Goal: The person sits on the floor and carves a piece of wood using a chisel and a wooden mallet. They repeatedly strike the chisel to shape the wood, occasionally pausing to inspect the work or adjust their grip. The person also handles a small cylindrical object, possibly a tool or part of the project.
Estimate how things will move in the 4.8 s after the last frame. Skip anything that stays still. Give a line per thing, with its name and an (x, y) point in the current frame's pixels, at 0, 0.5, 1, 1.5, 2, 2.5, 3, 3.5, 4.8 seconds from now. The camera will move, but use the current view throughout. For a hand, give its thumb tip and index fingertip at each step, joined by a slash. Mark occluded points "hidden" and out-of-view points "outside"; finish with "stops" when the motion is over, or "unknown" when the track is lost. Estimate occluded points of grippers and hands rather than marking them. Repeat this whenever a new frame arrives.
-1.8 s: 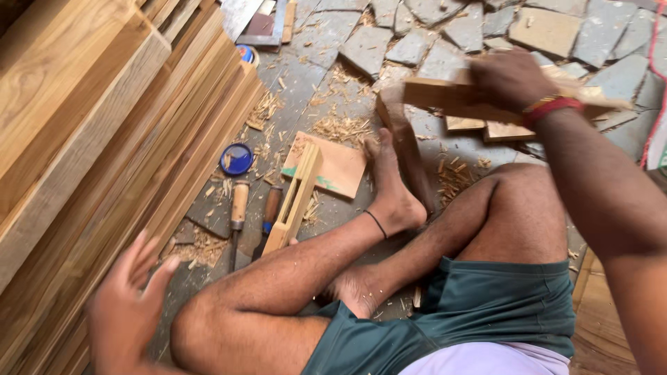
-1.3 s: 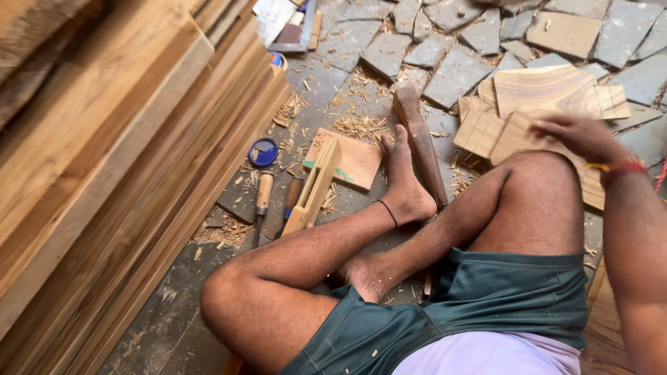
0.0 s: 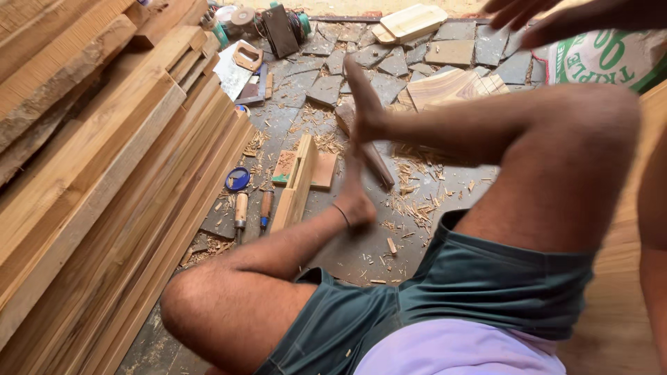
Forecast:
chisel with dark handle and metal ring: (265, 216) (265, 216) (265, 216) (265, 216) (271, 224) (235, 116) (262, 148) (271, 151) (267, 147)
club-shaped wooden mallet: (370, 156) (370, 156) (370, 156) (370, 156) (368, 153) (355, 158) (349, 169) (350, 167) (354, 169)
left hand: (377, 193)/(358, 128) (412, 227)/(396, 160) (368, 213)/(350, 183) (282, 232)/(257, 224) (280, 239)/(270, 230) (263, 145)/(267, 127) (294, 167)/(295, 155) (302, 167)/(300, 158) (299, 162)/(297, 155)
right hand: (385, 128)/(366, 103) (382, 172)/(360, 160) (373, 191)/(370, 184) (372, 198)/(373, 191) (374, 184)/(370, 174) (366, 201)/(365, 190) (359, 223)/(354, 192) (363, 217)/(364, 176) (366, 219)/(371, 180)

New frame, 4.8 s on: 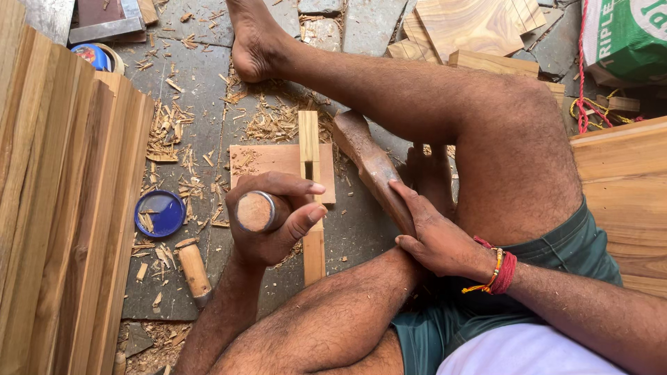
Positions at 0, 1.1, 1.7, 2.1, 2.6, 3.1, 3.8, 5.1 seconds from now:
chisel with dark handle and metal ring: (263, 211) (272, 200) (281, 209) (275, 199) (285, 197) (302, 194) (305, 196) (279, 205)
club-shaped wooden mallet: (379, 175) (489, 88) (337, 167) outside (328, 133) (338, 120) outside (398, 214)
left hand: (321, 210)/(309, 194) (324, 192)/(320, 179) (325, 194)/(315, 182) (325, 192)/(323, 182) (336, 191)/(332, 180) (345, 196)/(341, 189) (338, 206)/(333, 200) (338, 207)/(333, 189)
right hand: (399, 241)/(394, 179) (483, 210)/(506, 91) (447, 166)/(435, 109) (483, 119)/(504, 8) (449, 146)/(443, 94) (445, 151)/(446, 97) (454, 164)/(454, 101) (416, 259)/(408, 243)

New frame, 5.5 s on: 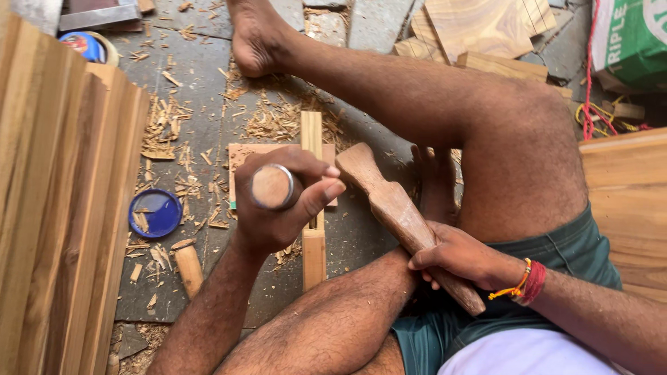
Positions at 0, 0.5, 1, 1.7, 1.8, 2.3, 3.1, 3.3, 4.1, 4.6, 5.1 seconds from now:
chisel with dark handle and metal ring: (276, 187) (279, 198) (287, 191) (275, 193) (280, 192) (297, 186) (327, 174) (351, 167) (342, 172) stops
club-shaped wooden mallet: (404, 221) (403, 219) (434, 84) (258, 57) (226, 117) (324, 174) outside (434, 103) (456, 96) (385, 138) (418, 89)
left hand: (335, 184)/(327, 177) (340, 193)/(329, 185) (345, 188)/(336, 177) (327, 194)/(317, 181) (332, 195)/(322, 183) (346, 192)/(334, 178) (370, 195)/(356, 180) (390, 191)/(376, 169) (379, 195)/(368, 175) stops
right hand: (411, 264)/(406, 249) (410, 263)/(403, 231) (454, 193)/(473, 112) (455, 117)/(482, 43) (441, 139)/(453, 73) (440, 135)/(432, 91) (506, 114)/(525, 83) (468, 120)/(472, 82) (466, 158)/(470, 121) (471, 142)/(478, 108) (460, 165)/(472, 121)

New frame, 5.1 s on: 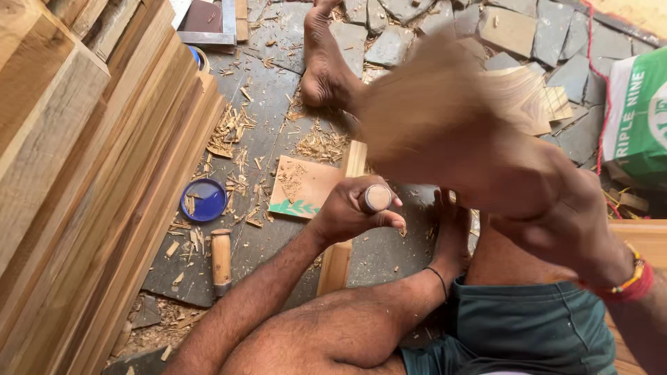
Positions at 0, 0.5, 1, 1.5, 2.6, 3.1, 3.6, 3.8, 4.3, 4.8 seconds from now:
chisel with dark handle and metal ring: (373, 199) (372, 202) (372, 204) (321, 203) (324, 180) (324, 181) (344, 190) (334, 184) hidden hidden
club-shaped wooden mallet: (459, 141) (407, 200) (419, 178) (444, 211) (410, 236) (410, 234) stops
left hand: (401, 227)/(398, 205) (397, 224)/(395, 204) (396, 220)/(397, 205) (370, 231)/(364, 218) (371, 188)/(366, 181) (372, 187)/(364, 181) (387, 201)/(382, 184) (374, 197)/(369, 179) (348, 207)/(344, 184) (374, 206)/(372, 174)
right hand: (484, 208)/(499, 174) (471, 231)/(473, 188) (462, 226)/(470, 184) (452, 265)/(450, 249) (405, 269)/(403, 251) (405, 266)/(404, 252) (423, 220)/(429, 172) (411, 169)/(407, 136) (328, 160)/(370, 186) (328, 168)/(343, 166)

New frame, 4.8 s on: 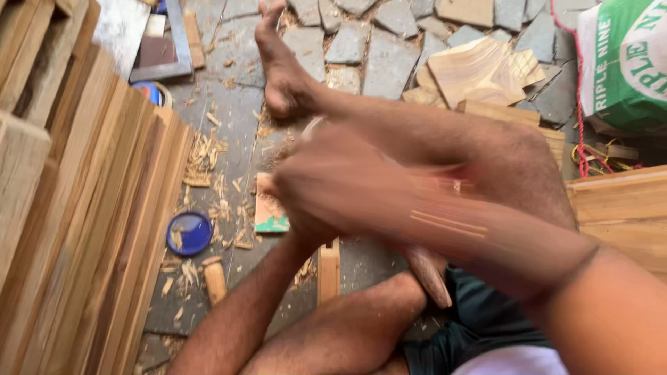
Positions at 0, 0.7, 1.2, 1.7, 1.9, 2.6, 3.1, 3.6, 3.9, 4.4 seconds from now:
chisel with dark handle and metal ring: hidden hidden hidden hidden (307, 180) (319, 212) (326, 210) hidden hidden hidden
left hand: (357, 208)/(350, 176) (390, 186)/(379, 177) (398, 176)/(380, 168) (379, 191)/(367, 170) (357, 190)/(345, 179) (370, 212)/(355, 201) (370, 214)/(357, 202) (368, 204)/(361, 185) (361, 179)/(352, 147) (389, 179)/(374, 164)
right hand: (276, 196)/(295, 188) (291, 168)/(323, 172) (293, 171)/(323, 170) (313, 178)/(321, 180) (361, 104)/(350, 104) (381, 118)/(366, 126) (378, 143)/(357, 151) (234, 207)/(265, 190) (278, 204)/(316, 186) (339, 168)/(336, 150)

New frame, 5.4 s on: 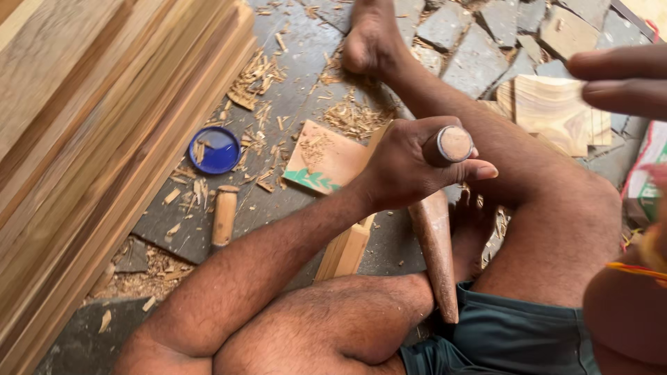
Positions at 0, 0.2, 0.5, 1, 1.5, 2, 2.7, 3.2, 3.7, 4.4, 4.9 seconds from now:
chisel with dark handle and metal ring: (445, 147) (452, 151) (447, 155) (440, 162) hidden hidden hidden (403, 184) (440, 186) (439, 212) (422, 215)
left hand: (486, 176)/(468, 167) (486, 181)/(461, 172) (475, 181)/(458, 165) (468, 185)/(459, 169) (446, 183)/(442, 164) (433, 171)/(434, 148) (406, 178)/(409, 148) (433, 207)/(431, 185) (478, 223)/(448, 210) (470, 249)/(450, 229) (451, 225)/(444, 208)

